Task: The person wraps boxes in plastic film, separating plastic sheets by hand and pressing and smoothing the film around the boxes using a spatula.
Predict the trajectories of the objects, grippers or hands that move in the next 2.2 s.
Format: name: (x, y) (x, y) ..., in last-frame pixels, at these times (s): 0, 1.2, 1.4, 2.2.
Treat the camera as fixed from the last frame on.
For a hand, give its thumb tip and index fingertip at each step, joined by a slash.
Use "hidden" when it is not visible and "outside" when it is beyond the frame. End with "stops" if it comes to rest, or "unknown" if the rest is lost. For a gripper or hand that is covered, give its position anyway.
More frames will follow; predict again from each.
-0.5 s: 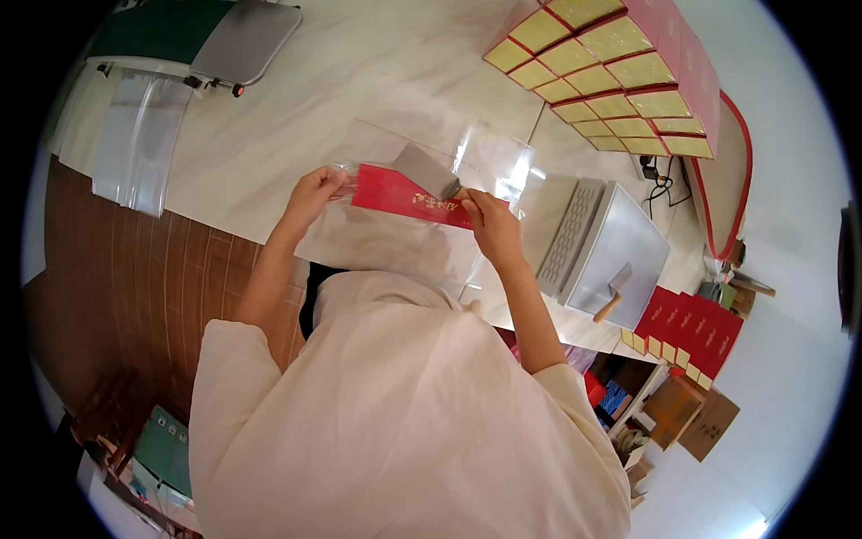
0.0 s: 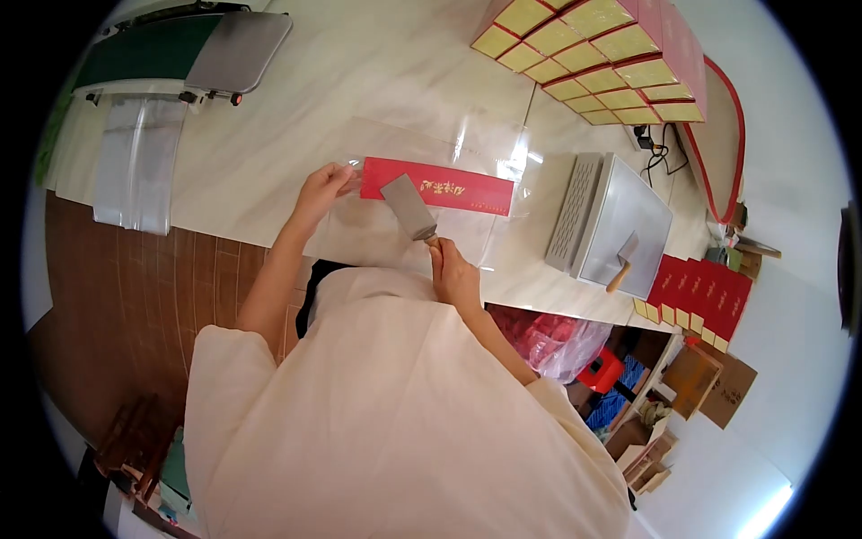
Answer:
metal spatula with wooden handle: (415, 217) (376, 191) (372, 182) (604, 221)
right hand: (433, 248)/(437, 243) (371, 225)/(384, 232) (368, 214)/(380, 221) (602, 236)/(591, 243)

